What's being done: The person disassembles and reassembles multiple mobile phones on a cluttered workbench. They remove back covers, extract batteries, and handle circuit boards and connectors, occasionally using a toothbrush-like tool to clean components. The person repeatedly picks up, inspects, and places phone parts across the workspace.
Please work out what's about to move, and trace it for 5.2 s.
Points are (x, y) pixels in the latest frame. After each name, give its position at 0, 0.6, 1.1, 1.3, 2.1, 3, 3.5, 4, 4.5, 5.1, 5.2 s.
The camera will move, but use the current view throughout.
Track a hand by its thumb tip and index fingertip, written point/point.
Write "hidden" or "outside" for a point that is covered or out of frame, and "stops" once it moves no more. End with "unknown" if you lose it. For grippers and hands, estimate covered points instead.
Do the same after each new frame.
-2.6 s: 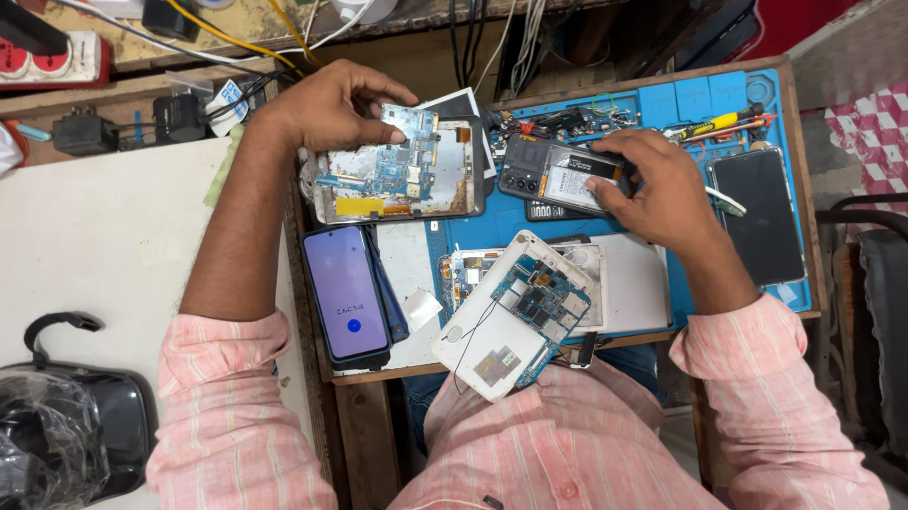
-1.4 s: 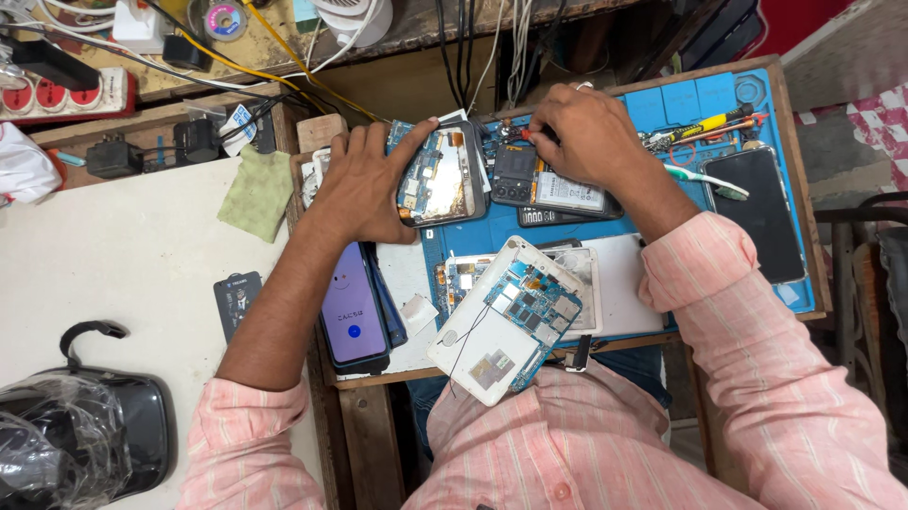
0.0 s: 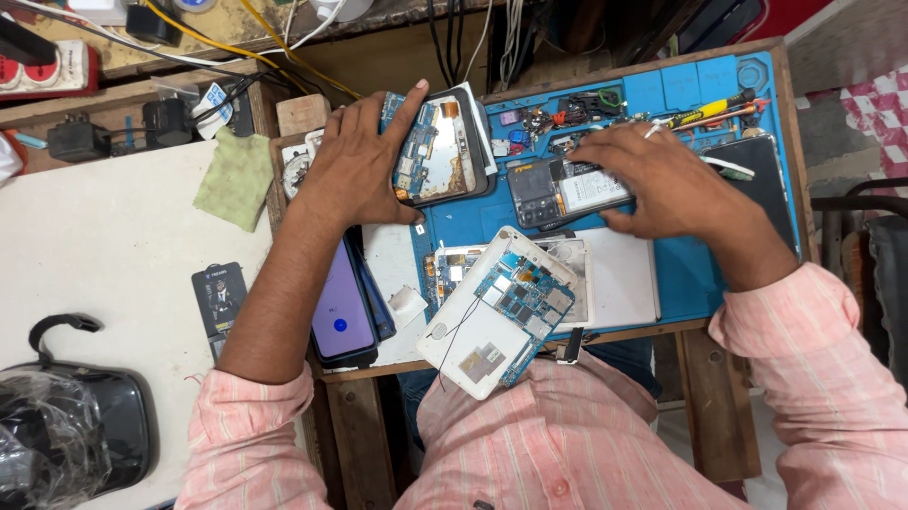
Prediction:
white tablet back cover: (499, 313) (499, 313) (499, 313) (499, 313) (526, 315) (521, 287) (494, 294) (480, 286) (555, 297) (542, 303) (542, 308)
blue circuit board with black wires: (526, 295) (526, 295) (526, 295) (526, 295) (551, 303) (558, 286) (537, 280) (518, 268) (567, 258) (542, 263) (543, 269)
small silver metal shield plate: (482, 363) (482, 363) (482, 363) (482, 363) hidden hidden hidden hidden (551, 363) (560, 355) (561, 359)
green and white toothbrush: (702, 162) (668, 117) (678, 121) (685, 87) (649, 115) stops
black smartphone in clear case: (752, 184) (752, 184) (752, 184) (752, 184) (773, 213) (751, 222) stops
left hand: (412, 225)/(420, 83) (429, 230)/(421, 72) (507, 229)/(529, 92) (531, 235)/(557, 118) (541, 376)/(529, 241) (531, 356)/(559, 234) (527, 327)/(546, 217) (509, 334)/(531, 219) (559, 320)/(504, 210) (534, 298)/(520, 261) (532, 297)/(521, 263)
right hand: (607, 217)/(576, 155) (605, 205)/(605, 143) (704, 148)/(707, 135) (720, 109)/(716, 95) (747, 224)/(800, 165) (640, 302)/(671, 260) (546, 324)/(568, 266) (569, 301)/(586, 259) (596, 283)/(615, 220) (570, 294)/(596, 209) (572, 293)/(598, 210)

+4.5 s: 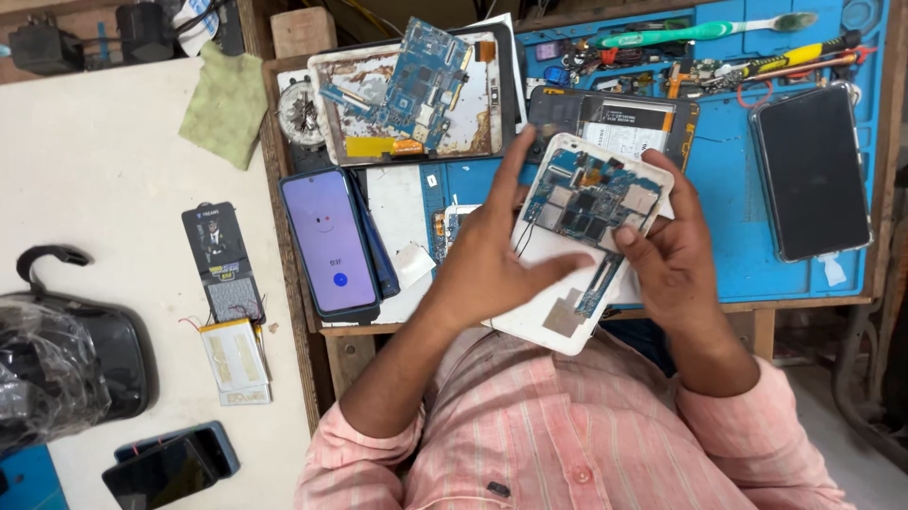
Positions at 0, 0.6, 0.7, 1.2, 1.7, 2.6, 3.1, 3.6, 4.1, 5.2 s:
blue circuit board with black wires: (596, 200) (567, 203) (569, 209) (574, 209) (573, 209) (696, 158) (823, 166) (734, 179) (648, 191) (569, 189)
small silver metal shield plate: (566, 315) (578, 303) (581, 307) (578, 310) (586, 304) (598, 303) (601, 295) (608, 288) (602, 296) hidden
left hand: (578, 269)/(526, 140) (550, 243)/(537, 201) (548, 242)/(538, 203) (539, 238)/(535, 198) (549, 234)/(543, 188) (558, 260)/(528, 169) (546, 238)/(509, 162) (536, 239)/(504, 160) (533, 245)/(504, 165) (541, 253)/(514, 164)
right hand: (620, 230)/(649, 159) (588, 240)/(629, 145) (589, 239)/(631, 147) (604, 220)/(635, 154) (583, 262)/(629, 161) (693, 208)/(744, 132) (845, 217)/(779, 152) (773, 196)/(733, 150) (670, 224)/(681, 172) (557, 240)/(562, 186)

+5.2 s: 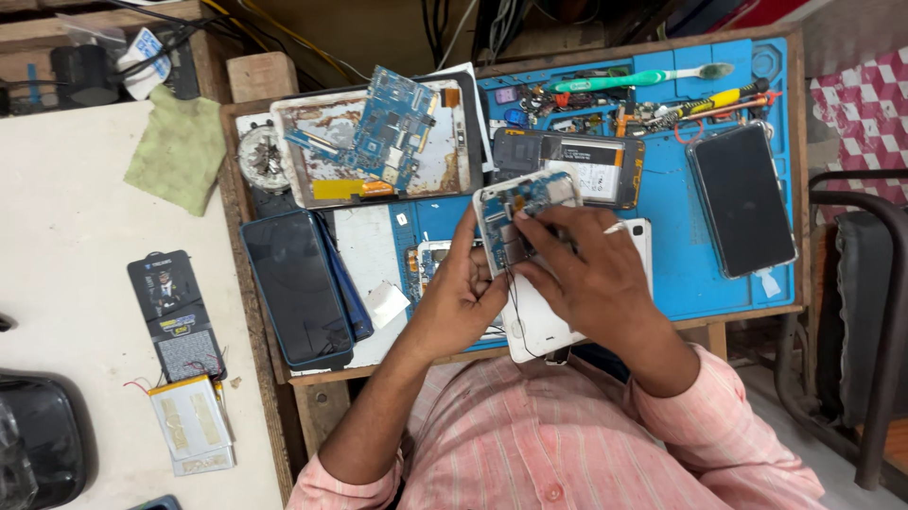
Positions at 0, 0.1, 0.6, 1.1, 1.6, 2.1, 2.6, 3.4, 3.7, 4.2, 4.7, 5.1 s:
white tablet back cover: (536, 266) (540, 268) (539, 270) (539, 272) (514, 275) (503, 269) stops
blue circuit board with black wires: (529, 220) (533, 223) (536, 235) (543, 248) (645, 223) (599, 249) (592, 257) (590, 261) (588, 261) (584, 277) (545, 289) (530, 295)
small silver metal shield plate: hidden hidden (574, 319) (573, 320) (556, 312) (545, 323) stops
left hand: (506, 280)/(475, 197) (507, 280)/(479, 196) (507, 284)/(481, 194) (501, 290)/(479, 196) (485, 272)/(435, 187) (549, 273)/(532, 231) (531, 252)/(544, 253) (519, 247)/(528, 261) (516, 245)/(522, 259) (504, 240)/(527, 257) (503, 269)/(523, 246) (526, 263)/(523, 256)
right hand: (521, 267)/(522, 217) (521, 267)/(526, 216) (527, 277)/(544, 220) (526, 288)/(562, 237) (696, 227)/(620, 184) (662, 241)/(573, 207) (656, 240)/(556, 225) (653, 242)/(545, 245) (649, 242)/(548, 232) (650, 277)/(554, 247) (535, 330)/(572, 277) (539, 333)/(568, 292)

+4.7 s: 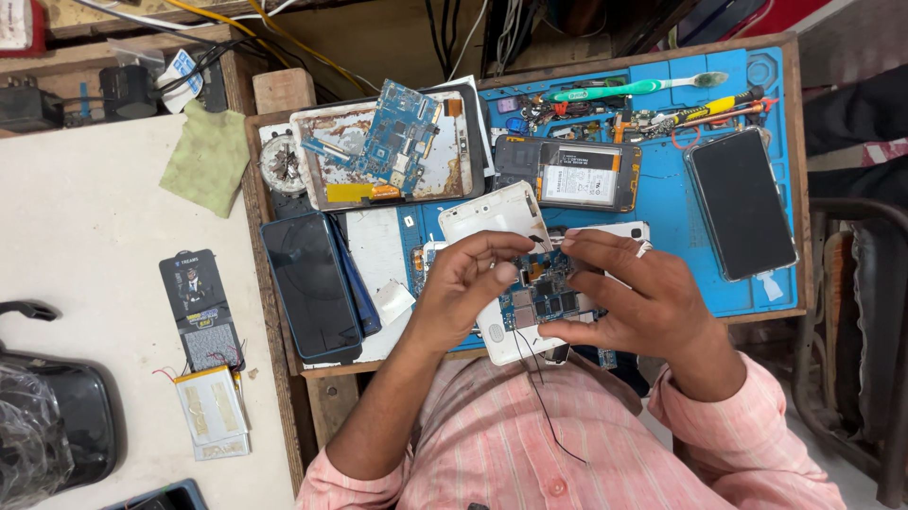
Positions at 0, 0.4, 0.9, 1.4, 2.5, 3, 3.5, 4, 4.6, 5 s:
blue circuit board with black wires: (550, 288) (537, 294) (529, 297) (520, 284) (539, 273) (549, 278) (548, 274) (543, 285) (560, 258) (515, 270)
left hand: (509, 267)/(530, 246) (533, 263)/(531, 257) (511, 246)/(509, 255) (474, 216)/(481, 221) (533, 259)/(530, 248) (577, 270)/(581, 251) (580, 259)/(583, 247) (555, 249)/(556, 245) (515, 213)/(511, 210) (470, 217)/(471, 214)
right hand: (539, 327)/(576, 276) (543, 330)/(572, 291) (542, 333)/(563, 290) (548, 323)/(571, 288) (551, 296)/(568, 250) (599, 261)/(604, 247) (608, 248)/(617, 234) (598, 250)/(601, 243) (612, 242)/(617, 232) (701, 211)/(701, 205)

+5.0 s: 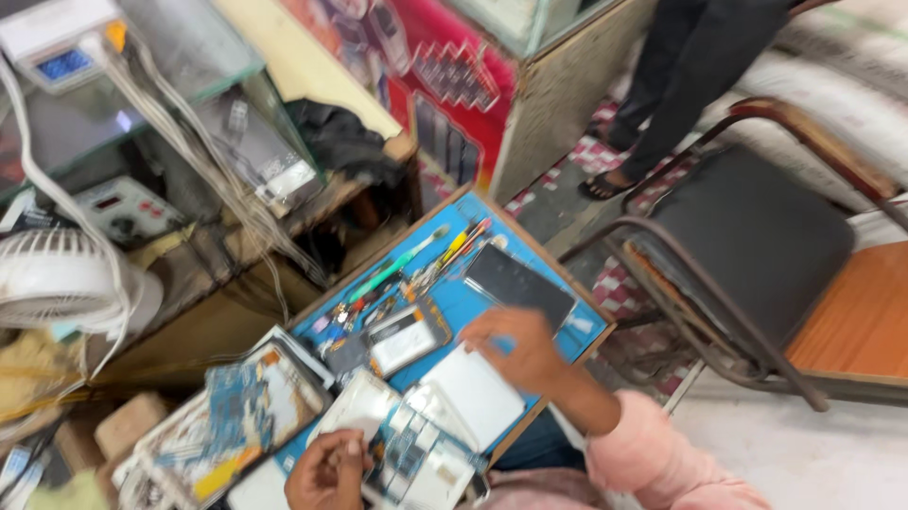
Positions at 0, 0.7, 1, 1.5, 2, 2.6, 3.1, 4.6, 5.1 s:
white tablet back cover: (393, 450) (393, 450) (393, 450) (393, 450) outside outside outside outside (369, 490)
blue circuit board with black wires: (411, 453) (411, 453) (411, 453) (411, 453) (407, 463) (420, 459) (507, 307) (464, 361) (464, 361)
small silver metal shield plate: (441, 479) (441, 479) (441, 479) (441, 479) (439, 494) outside outside outside (517, 354)
left hand: (352, 444)/(354, 440) (329, 497)/(319, 491) (327, 497)/(316, 489) (348, 497)/(307, 483) (356, 495)/(305, 480) outside/(276, 497) outside outside/(288, 476) (334, 481)/(281, 455)
right hand: (475, 340)/(469, 338) (506, 246)/(507, 238) (500, 247)/(504, 239) (463, 359)/(462, 338) (404, 457)/(384, 424) (431, 484)/(404, 414) (544, 315)/(485, 332) outside (508, 352)/(507, 341)

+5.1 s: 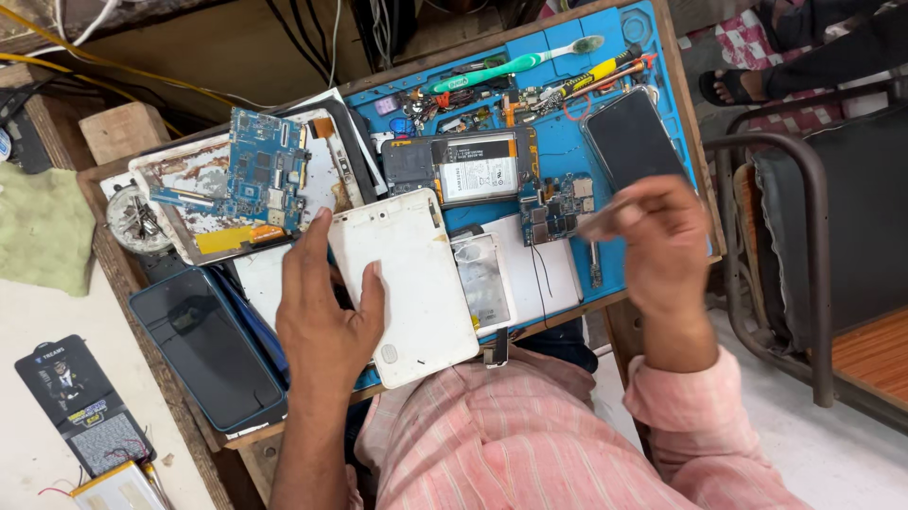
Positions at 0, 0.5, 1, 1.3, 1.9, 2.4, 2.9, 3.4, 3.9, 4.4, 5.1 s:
white tablet back cover: (404, 288) (418, 300) stops
blue circuit board with black wires: (556, 208) (556, 208) (556, 208) (547, 197) (453, 204) (447, 214) (427, 226) stops
small silver metal shield plate: (602, 221) (612, 218) (577, 208) (583, 221) (507, 218) (480, 222) (500, 208) (447, 225) (434, 232) stops
left hand: (369, 263)/(322, 211) (530, 230)/(511, 160) (549, 225)/(538, 135) (523, 220)/(513, 144) (439, 244)/(412, 187) (430, 258)/(405, 183) (411, 255)/(377, 219) (406, 244)/(389, 193) stops
right hand: (620, 216)/(625, 203) (609, 212)/(627, 178) (577, 221)/(602, 174) (596, 226)/(607, 198) (512, 239)/(519, 193) (479, 247)/(485, 206) (474, 238)/(508, 200) (439, 259)/(454, 221) (434, 259)/(450, 227) (431, 263)/(454, 230) (432, 260)/(445, 232)

